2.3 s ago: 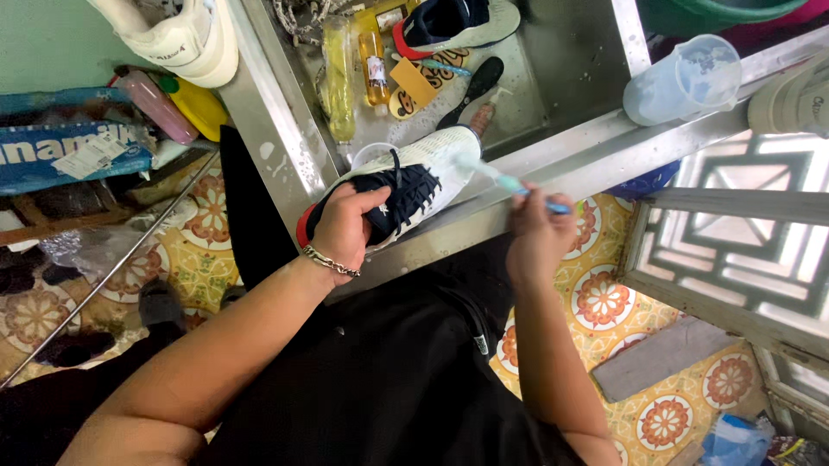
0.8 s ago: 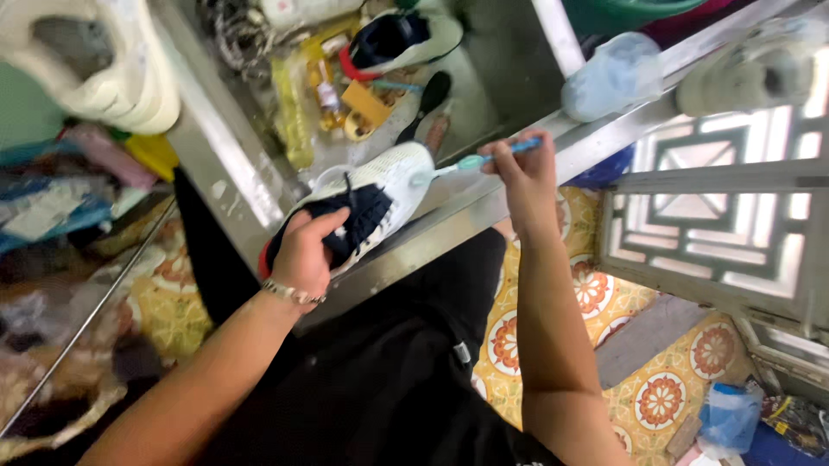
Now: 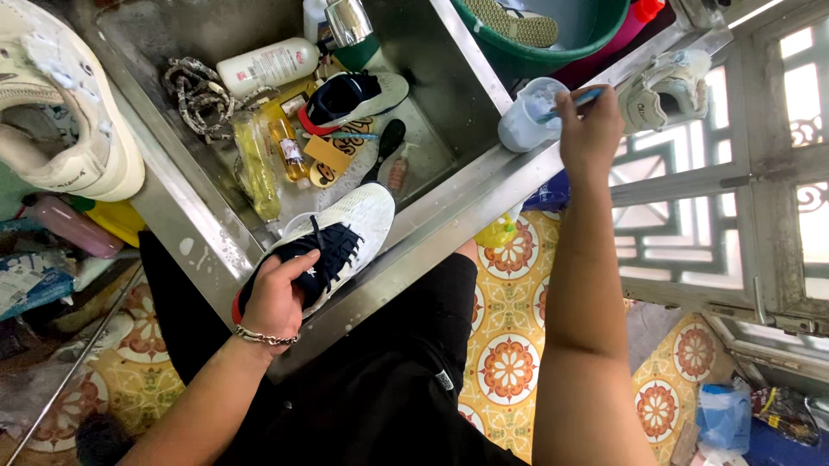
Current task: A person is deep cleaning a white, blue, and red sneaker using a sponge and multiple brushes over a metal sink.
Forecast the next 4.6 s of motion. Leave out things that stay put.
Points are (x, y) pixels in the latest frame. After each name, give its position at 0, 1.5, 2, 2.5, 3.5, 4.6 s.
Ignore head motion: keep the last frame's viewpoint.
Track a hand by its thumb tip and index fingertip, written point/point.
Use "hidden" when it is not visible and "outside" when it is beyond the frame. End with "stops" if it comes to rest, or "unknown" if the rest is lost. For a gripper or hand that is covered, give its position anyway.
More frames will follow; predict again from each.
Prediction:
white, navy and red sneaker: (321, 252) (349, 233) stops
blue toothbrush: (570, 105) (417, 239) (404, 239) (341, 267) (377, 260) (388, 247)
left hand: (317, 254)/(315, 251) (383, 263)/(378, 255) (394, 269)/(388, 266) (388, 265)/(390, 272) (388, 265)/(389, 263) (385, 268)/(381, 271)
right hand: (562, 92)/(575, 100) (442, 233)/(453, 234) (411, 232)/(429, 238) (364, 249)/(384, 256) (403, 246)/(424, 249) (411, 235)/(433, 238)

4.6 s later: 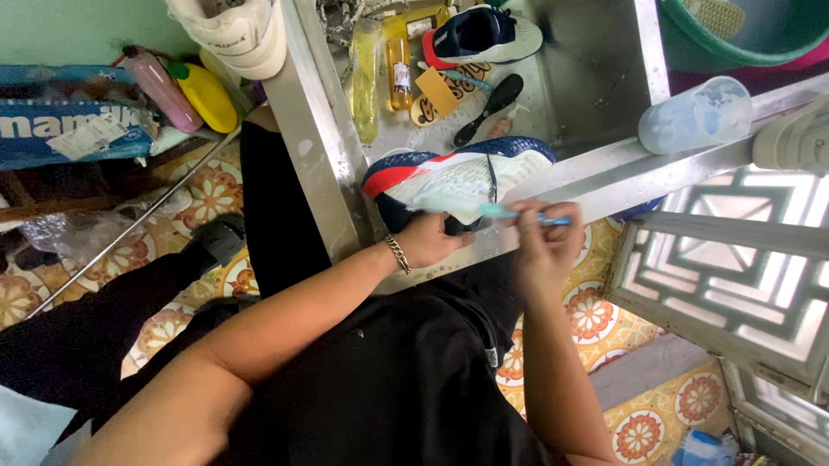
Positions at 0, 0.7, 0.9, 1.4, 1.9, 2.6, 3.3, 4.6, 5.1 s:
white, navy and red sneaker: (456, 184) (452, 185) (455, 183) (453, 178) (450, 180) (450, 179) (457, 177) (488, 195) (476, 185)
blue toothbrush: (499, 211) (549, 210) (547, 218) (561, 208) (757, 140) (805, 158) (513, 218) (554, 209) (757, 130)
left hand: (478, 230)/(467, 231) (480, 231)/(468, 217) (483, 233)/(473, 215) (483, 227)/(473, 215) (481, 229)/(472, 222) (480, 231)/(472, 223) (489, 222)/(478, 211) (514, 215)/(502, 214) (492, 191)/(477, 181)
right hand: (529, 207)/(551, 217) (556, 204)/(575, 219) (562, 213)/(577, 229) (579, 213)/(594, 231) (767, 121)/(785, 138) outside (543, 218)/(551, 225) (577, 213)/(588, 227) (768, 119)/(786, 134)

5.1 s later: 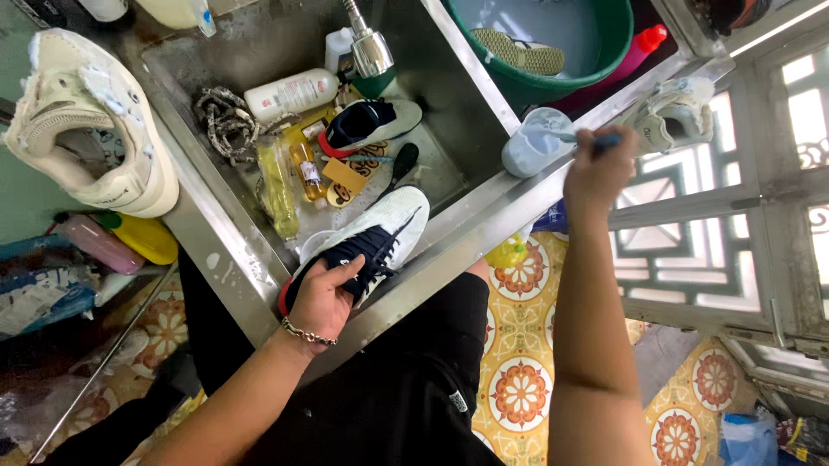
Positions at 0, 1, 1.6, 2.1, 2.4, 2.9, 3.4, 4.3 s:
blue toothbrush: (583, 137) (565, 173) (437, 241) (472, 221) (458, 245) (451, 253) (454, 246) (396, 276)
left hand: (373, 250)/(362, 245) (372, 273)/(370, 258) (388, 267)/(379, 262) (393, 271)/(383, 266) (402, 282)/(394, 276) (406, 282)/(398, 273) (408, 275)/(400, 275) (413, 280)/(407, 278)
right hand: (587, 127)/(602, 135) (584, 172)/(595, 186) (463, 233)/(475, 241) (487, 226)/(501, 236) (467, 244)/(480, 251) (466, 246)/(480, 252) (465, 243)/(481, 251) (407, 255)/(427, 263)

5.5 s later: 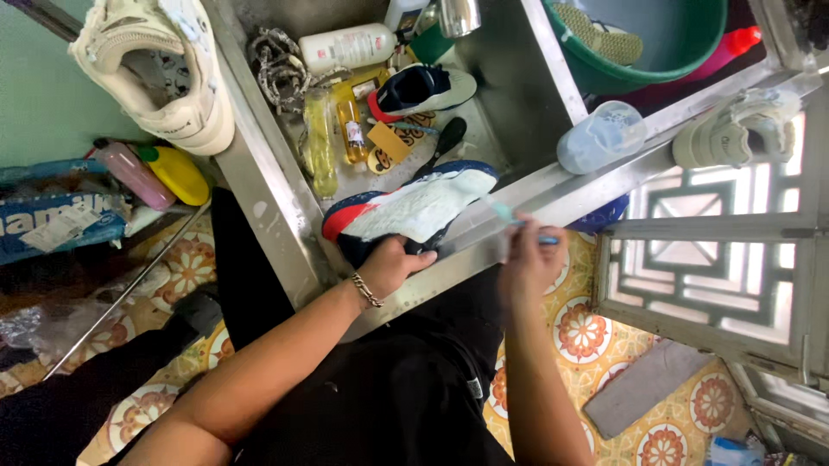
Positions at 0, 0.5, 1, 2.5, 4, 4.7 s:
white, navy and red sneaker: (409, 211) (428, 207) (429, 206) (418, 199) (408, 195) (642, 139)
blue toothbrush: (518, 224) (513, 218) (483, 213) (492, 206) (479, 162) hidden
left hand: (444, 244)/(433, 243) (421, 232)/(420, 217) (394, 216)/(394, 200) (378, 198)/(385, 183) (369, 182)/(378, 176) (604, 190)/(646, 168)
right hand: (530, 221)/(540, 232) (536, 218)/(549, 229) (523, 210)/(533, 220) (523, 210)/(531, 218) (496, 189)/(515, 179) (529, 252)/(557, 219)

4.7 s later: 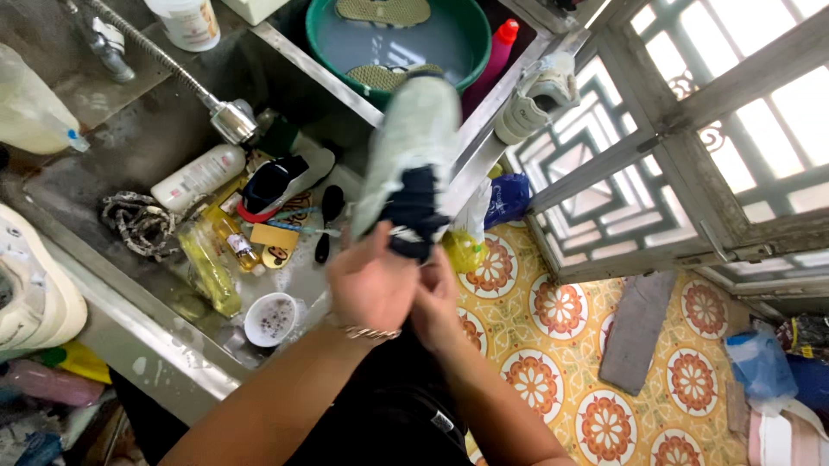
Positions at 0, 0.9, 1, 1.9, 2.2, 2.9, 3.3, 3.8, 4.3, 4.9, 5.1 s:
white, navy and red sneaker: (408, 166) (496, 171) (495, 166) (485, 161) stops
white, navy and red sneaker: (285, 181) (285, 181) (285, 181) (285, 181) (286, 181) (254, 235) (222, 235) (188, 229) (173, 222) (198, 230) (194, 232)
black-handled brush: (328, 220) (328, 220) (328, 220) (328, 220) (328, 220) (328, 220) (328, 220) (328, 220) (309, 214) (300, 199) (298, 209)
left hand: (385, 222)/(409, 190) (258, 356)/(261, 331) (250, 363)/(253, 339) (298, 230)/(295, 202) (280, 209)/(283, 200) (208, 249)/(227, 244) (186, 263)/(191, 256) (174, 273)/(176, 277) (168, 279)/(173, 266) (174, 284)/(179, 282) (178, 289)/(186, 280)
right hand: (402, 287)/(417, 246) (521, 205)/(518, 206) (518, 200)/(514, 201) (345, 265)/(342, 253) (346, 260)/(342, 254) (349, 259)/(345, 245) (340, 258)/(346, 232) (332, 233)/(341, 229) (319, 218)/(346, 201) (340, 212)/(346, 199) (314, 219)/(317, 201)

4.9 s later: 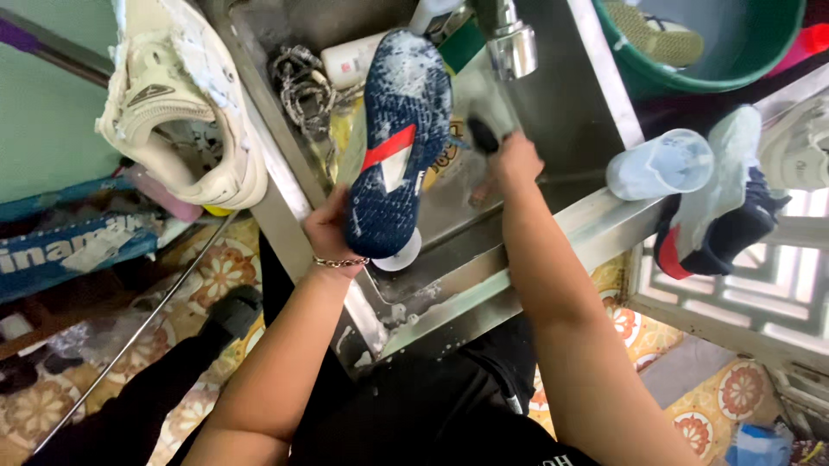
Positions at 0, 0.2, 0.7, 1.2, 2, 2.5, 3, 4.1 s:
white, navy and red sneaker: (398, 145) (391, 145) (379, 130) (389, 136) (367, 271) (458, 311) (463, 309) (451, 290)
black-handled brush: (487, 140) (482, 151) (469, 182) stops
green and yellow sponge: (461, 47) (461, 47) (457, 36) (448, 164) (497, 206) (538, 242) (497, 254) (469, 263)
left hand: (340, 183)/(350, 186) (341, 189)/(356, 185) (338, 178)/(360, 166) (335, 183)/(356, 169) (335, 315)/(349, 290) (437, 308)/(430, 292) (476, 365)/(438, 299) (448, 334)/(423, 283)
right hand: (493, 156)/(505, 144) (463, 151)/(472, 131) (446, 45)/(455, 62) (440, 161)/(446, 123) (399, 244)/(397, 222) (527, 251)/(545, 225) (495, 265)/(494, 241) (479, 259)/(468, 256)

